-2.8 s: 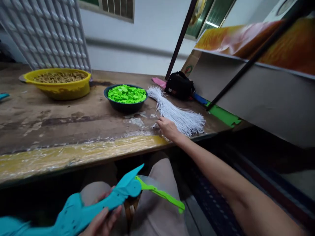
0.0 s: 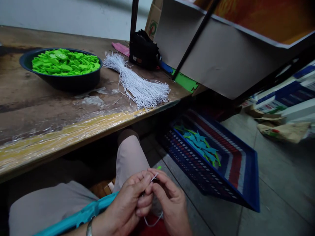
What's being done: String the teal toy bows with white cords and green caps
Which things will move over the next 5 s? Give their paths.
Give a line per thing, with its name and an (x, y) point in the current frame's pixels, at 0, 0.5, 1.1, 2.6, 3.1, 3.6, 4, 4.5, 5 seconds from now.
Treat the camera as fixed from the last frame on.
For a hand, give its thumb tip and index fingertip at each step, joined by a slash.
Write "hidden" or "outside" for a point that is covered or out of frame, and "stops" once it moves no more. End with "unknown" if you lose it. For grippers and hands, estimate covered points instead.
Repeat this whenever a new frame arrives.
teal toy bow with green limbs: (86, 214) (132, 194) (142, 168) (130, 180) (83, 219) outside hidden hidden hidden
white cord: (155, 222) (176, 185) (154, 149) (155, 148) (97, 178) (33, 211) outside hidden hidden
left hand: (155, 178)/(151, 185) (164, 169)/(158, 169) (151, 144)/(152, 144) (151, 142)/(149, 147) unknown
right hand: (153, 183)/(151, 174) (191, 168)/(187, 167) (162, 151)/(157, 158) (150, 144)/(146, 141) unknown

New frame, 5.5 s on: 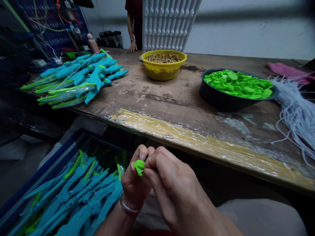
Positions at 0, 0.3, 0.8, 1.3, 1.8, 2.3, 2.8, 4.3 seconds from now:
teal toy bow with green limbs: (139, 167) (145, 164) (172, 199) (174, 203) (174, 208) (178, 210) (175, 207) (175, 209)
white cord: (143, 172) (144, 172) (151, 164) (161, 159) (167, 155) (168, 155) hidden (174, 167)
left hand: (135, 162)/(141, 163) (145, 162)/(147, 160) (152, 156)/(152, 156) (161, 149)/(164, 145) (167, 155)/(166, 157) (170, 155)/(169, 160) (169, 157)/(171, 163) (172, 159)/(168, 165)
right hand: (150, 169)/(146, 180) (153, 167)/(151, 177) (161, 164)/(154, 169) (168, 149)/(160, 152) (171, 150)/(172, 156) (172, 159)/(172, 165) (168, 155)/(174, 161) (173, 157)/(177, 164)

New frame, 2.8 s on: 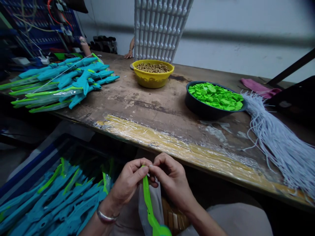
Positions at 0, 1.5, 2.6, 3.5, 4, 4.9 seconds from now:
teal toy bow with green limbs: (153, 220) (153, 222) (153, 224) (153, 226) outside (193, 206)
white cord: hidden (155, 177) (150, 173) (155, 173) (158, 173) (162, 172)
left hand: (151, 166)/(153, 172) (154, 168)/(151, 174) (150, 170)/(151, 178) (151, 169)/(151, 177) (153, 170)/(152, 174) (171, 192)/(171, 181)
right hand: (150, 165)/(156, 170) (154, 167)/(158, 174) (155, 176)/(149, 175) (152, 175)/(146, 171) (163, 182)/(164, 189) (216, 129)/(209, 131)

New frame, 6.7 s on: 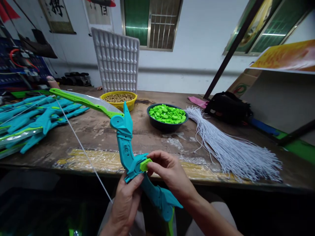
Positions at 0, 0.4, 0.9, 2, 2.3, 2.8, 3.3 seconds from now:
teal toy bow with green limbs: (136, 168) (137, 170) (139, 171) (135, 176) (133, 165) (131, 153) (120, 158)
white cord: (85, 152) (90, 156) (88, 160) (71, 155) (97, 152) (101, 136) (110, 131)
green plastic cap: (145, 165) (143, 169) (146, 168) (141, 178) (137, 165) (133, 151) (122, 157)
left hand: (143, 171)/(139, 160) (144, 174)/(140, 159) (145, 173)/(142, 160) (142, 178)/(141, 174) (136, 165)/(138, 159) (135, 150)/(135, 150) (122, 155)/(123, 157)
right hand: (146, 164)/(147, 160) (147, 166)/(144, 165) (149, 165)/(148, 165) (145, 176)/(147, 173) (140, 162)/(144, 160) (136, 150)/(143, 154) (144, 134)/(146, 138)

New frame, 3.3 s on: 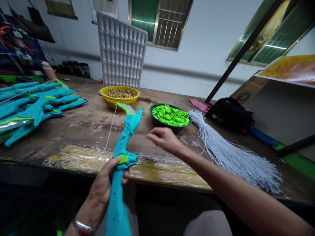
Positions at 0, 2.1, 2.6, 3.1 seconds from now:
teal toy bow with green limbs: (121, 161) hidden hidden (145, 209)
white cord: (111, 130) hidden hidden (184, 235)
green plastic cap: hidden hidden (178, 111) (182, 178)
right hand: (148, 135)/(149, 140) (167, 117)/(168, 115) (173, 110)/(174, 109) (197, 177)/(174, 166)

